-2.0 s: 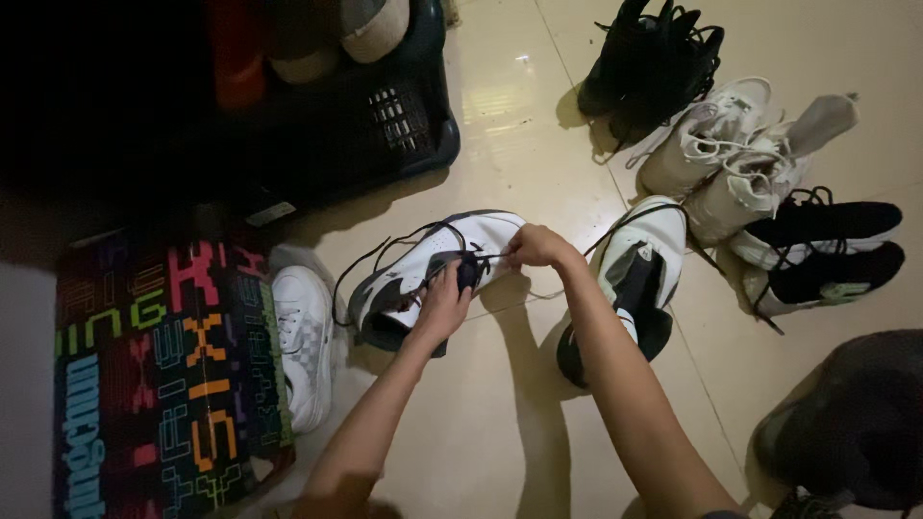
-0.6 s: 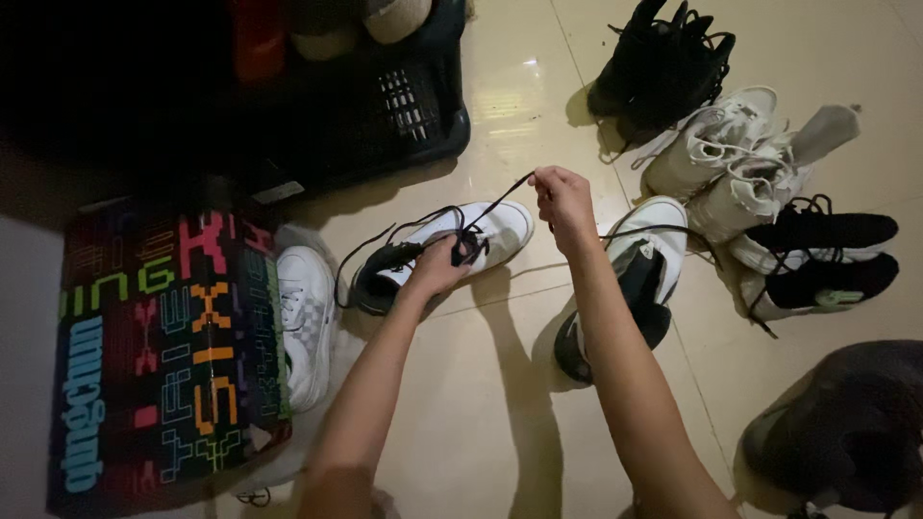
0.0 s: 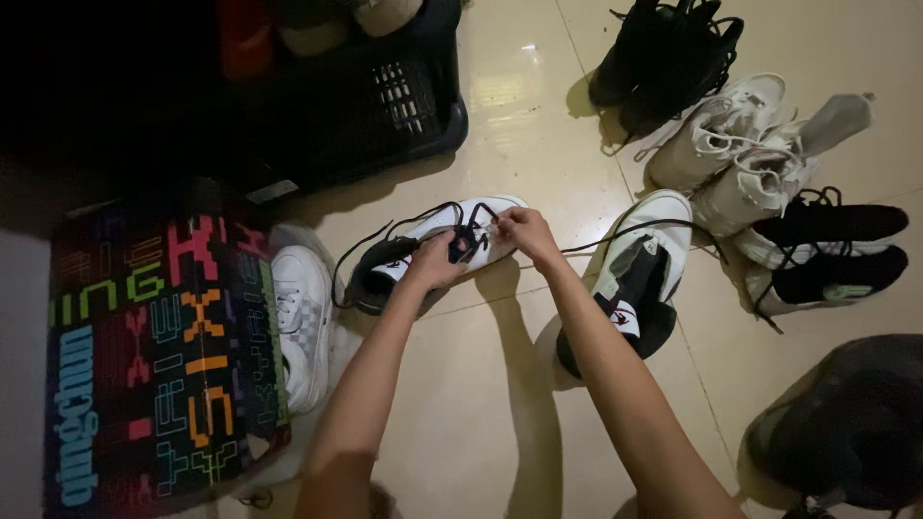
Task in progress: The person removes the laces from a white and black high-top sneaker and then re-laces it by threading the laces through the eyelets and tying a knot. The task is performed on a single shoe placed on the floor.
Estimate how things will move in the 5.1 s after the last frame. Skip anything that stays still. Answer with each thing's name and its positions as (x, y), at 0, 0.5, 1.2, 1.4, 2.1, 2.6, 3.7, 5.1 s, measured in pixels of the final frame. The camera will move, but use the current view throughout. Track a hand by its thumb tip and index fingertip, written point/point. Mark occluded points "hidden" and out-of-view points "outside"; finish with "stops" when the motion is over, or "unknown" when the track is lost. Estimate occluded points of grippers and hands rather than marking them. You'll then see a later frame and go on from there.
black shoelace: (472, 228) (471, 229) (471, 228) (472, 226) (516, 194) (475, 243) (476, 224) (469, 227)
left hand: (466, 268)/(452, 235) (467, 269)/(452, 234) (465, 262)/(457, 236) (465, 258)/(459, 236) (446, 258)/(435, 251) (477, 235)/(476, 231) (475, 227)/(470, 234) (453, 249)/(451, 246)
right hand: (501, 221)/(496, 226) (499, 225)/(495, 226) (498, 231)/(496, 231) (523, 218)/(526, 224) (835, 50)/(810, 30) (556, 138)/(524, 158) (486, 235)/(482, 227) (461, 254)/(471, 254)

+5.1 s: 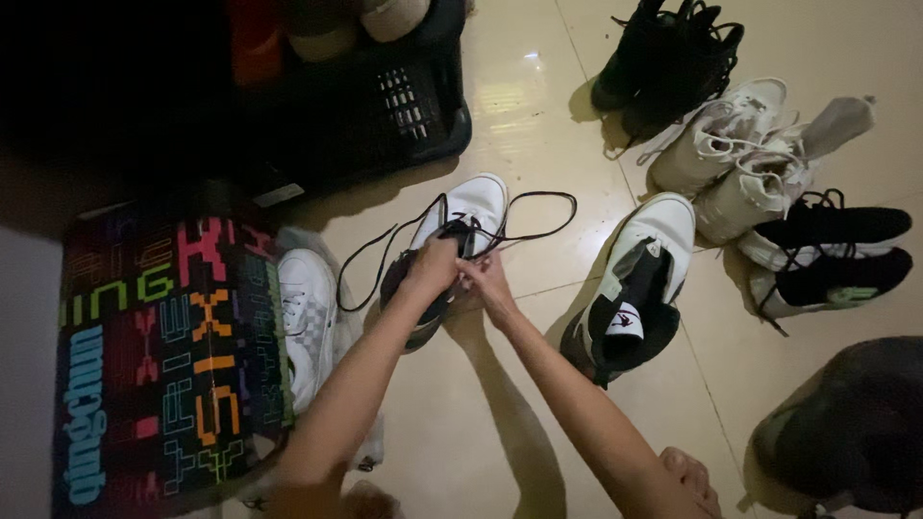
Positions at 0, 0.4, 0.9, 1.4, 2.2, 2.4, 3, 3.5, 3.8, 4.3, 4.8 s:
white and black high-top sneaker: (440, 259) (436, 264) (436, 266) (438, 268) (472, 286) (470, 288) (465, 293) stops
black shoelace: (470, 234) (433, 231) (428, 229) (414, 231) (381, 255) (391, 263) (409, 234) (469, 258) (462, 249) (454, 245) (456, 238)
left hand: (454, 255)/(452, 252) (308, 157)/(306, 155) (413, 220)/(418, 211) (376, 221)/(375, 220) (434, 238)/(451, 221) (422, 240)/(420, 239) (202, 154)/(232, 162) (357, 174)/(346, 207) (398, 145)/(409, 176) (396, 150)/(407, 175) (458, 256)/(464, 238)
right hand: (462, 261)/(472, 261) (458, 263)/(464, 281) (455, 264)/(460, 285) (466, 268)/(472, 280) (496, 266)/(497, 252) (472, 272)/(457, 261) (467, 254)/(464, 251) (586, 207)/(608, 159) (528, 210)/(541, 223) (462, 271)/(451, 235) (448, 223)/(457, 226)

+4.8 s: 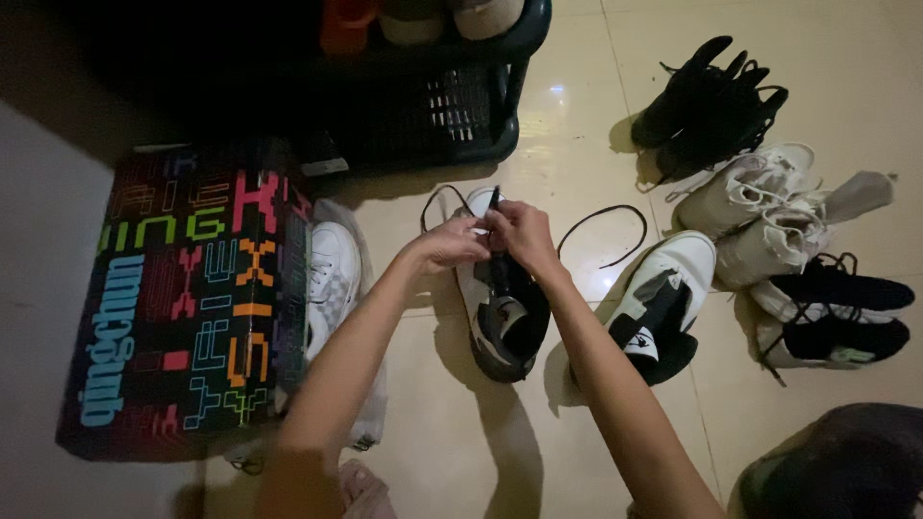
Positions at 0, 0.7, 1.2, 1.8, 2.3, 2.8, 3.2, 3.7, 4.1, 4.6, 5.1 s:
black shoelace: (492, 231) (485, 244) (486, 246) (491, 245) (517, 249) (553, 256) (587, 243) (566, 235) (581, 235) (577, 236) (574, 238)
left hand: (491, 248)/(499, 232) (484, 265)/(482, 261) (492, 266)/(487, 262) (485, 261)/(473, 263) (503, 275)/(478, 238) (507, 282)/(500, 264) (491, 268)/(479, 254) (481, 262)/(470, 250) (488, 265)/(474, 252) (489, 263)/(472, 246) (493, 262)/(488, 245)
right hand: (488, 214)/(495, 219) (514, 273)/(511, 244) (511, 272)/(507, 245) (488, 271)/(492, 237) (548, 249)/(553, 248) (623, 237)/(612, 214) (519, 264)/(522, 253) (633, 189)/(633, 193) (507, 264)/(499, 248) (511, 259)/(510, 259) (516, 242)/(520, 247)

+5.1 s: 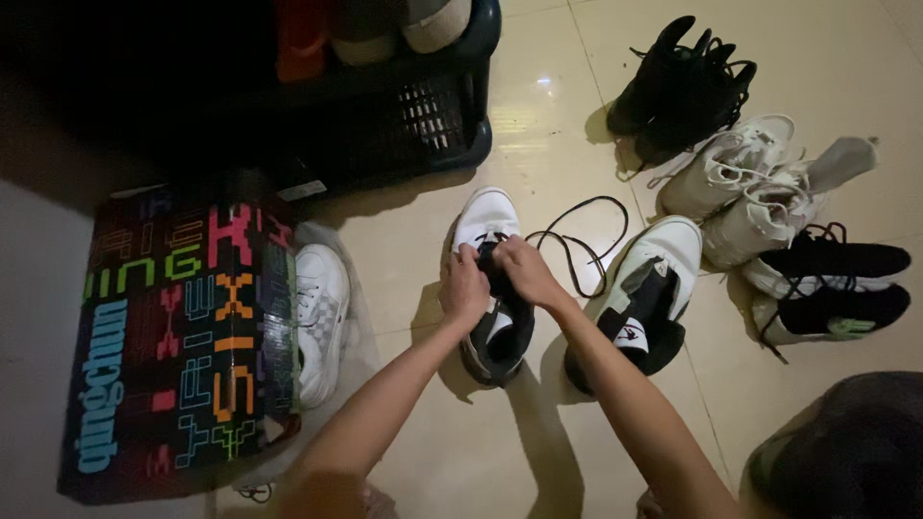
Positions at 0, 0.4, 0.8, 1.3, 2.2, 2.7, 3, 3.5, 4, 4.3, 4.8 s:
white and black high-top sneaker: (490, 287) (492, 289) (492, 290) (492, 287) (487, 291) (479, 295) (483, 294) (481, 299) (484, 296) (488, 290) (494, 199)
black shoelace: (555, 242) (540, 250) (537, 254) (489, 257) (488, 268) (483, 273) (483, 270) (483, 276) (484, 271) (489, 268) (495, 221)
left hand: (478, 273)/(471, 256) (503, 261)/(502, 258) (511, 282)/(514, 270) (335, 168)/(332, 167) (480, 276)/(477, 291) (446, 273)/(447, 287) (457, 276)/(456, 290) (477, 289)/(464, 304) (460, 280)/(462, 284) (458, 277)/(463, 284) (451, 230)/(448, 246)
right hand: (497, 251)/(502, 256) (540, 217)/(543, 237) (527, 220)/(532, 238) (563, 250)/(571, 257) (511, 267)/(506, 278) (528, 269)/(535, 284) (517, 271)/(515, 280) (487, 286)/(493, 287) (515, 280)/(512, 286) (513, 280)/(510, 287) (515, 247)/(538, 252)

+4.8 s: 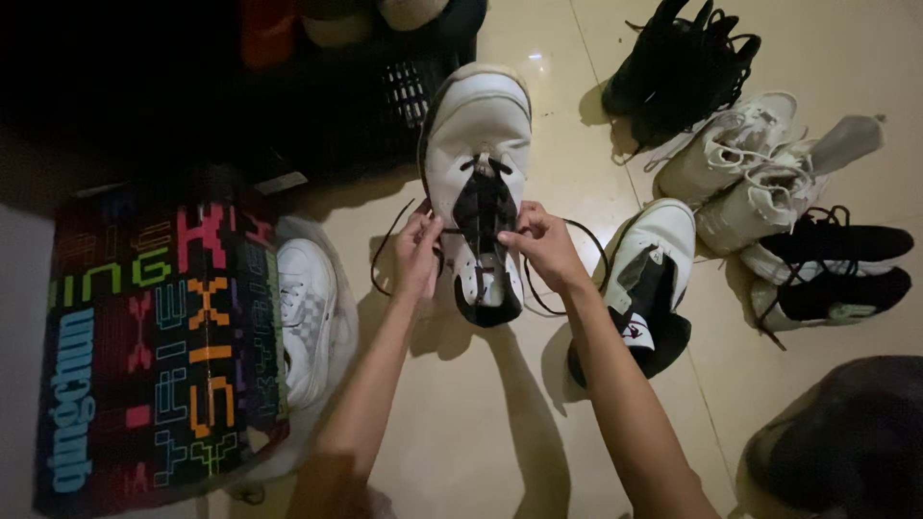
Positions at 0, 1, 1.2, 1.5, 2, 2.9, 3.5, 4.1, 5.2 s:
white and black high-top sneaker: (479, 195) (478, 222) (479, 221) (478, 217) (468, 209) (459, 267) (456, 266) (449, 277) (450, 269)
black shoelace: (482, 216) (481, 252) (482, 251) (481, 248) (475, 239) (460, 257) (462, 250) (488, 257) (467, 256)
left hand: (438, 226)/(434, 243) (440, 263)/(425, 264) (446, 268)/(429, 265) (449, 267)/(433, 261) (446, 264)/(438, 257) (429, 270)/(424, 276) (470, 282)/(449, 265) (454, 302)/(456, 295) (443, 263)/(439, 268)
right hand: (503, 243)/(527, 247) (504, 260)/(527, 257) (504, 258)/(527, 254) (504, 256)/(526, 252) (503, 246)/(514, 248) (485, 265)/(491, 272) (475, 280)/(482, 282) (799, 119)/(784, 106) (483, 274)/(474, 274)

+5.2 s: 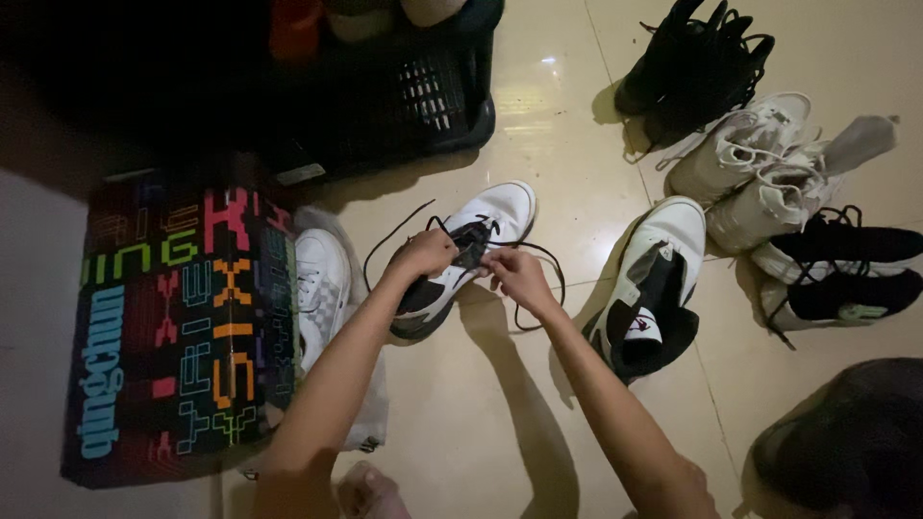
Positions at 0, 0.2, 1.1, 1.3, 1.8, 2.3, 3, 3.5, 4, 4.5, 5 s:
white and black high-top sneaker: (460, 259) (461, 261) (463, 261) (463, 262) (461, 261) (455, 262) (456, 262) (452, 259) (469, 281) (488, 288) (488, 288)
black shoelace: (477, 247) (479, 248) (481, 250) (481, 250) (471, 247) (416, 240) (457, 238) (448, 234) (445, 252) (467, 220) (520, 229)
left hand: (453, 254)/(448, 259) (452, 260)/(456, 264) (459, 268)/(464, 265) (461, 265)/(459, 268) (430, 226)/(427, 216) (94, 76)/(55, 62) (444, 257)/(439, 252) (419, 266)/(411, 270) (439, 277)/(436, 268) (397, 123)/(405, 145) (364, 129)/(372, 153)
right hand: (493, 265)/(484, 265) (490, 272)/(474, 266) (482, 273)/(481, 272) (475, 276)/(479, 272) (480, 287)/(469, 257) (489, 277)/(470, 257) (487, 268)/(477, 238) (484, 267)/(479, 241) (501, 255)/(490, 249) (476, 190)/(459, 173) (588, 117)/(571, 115)

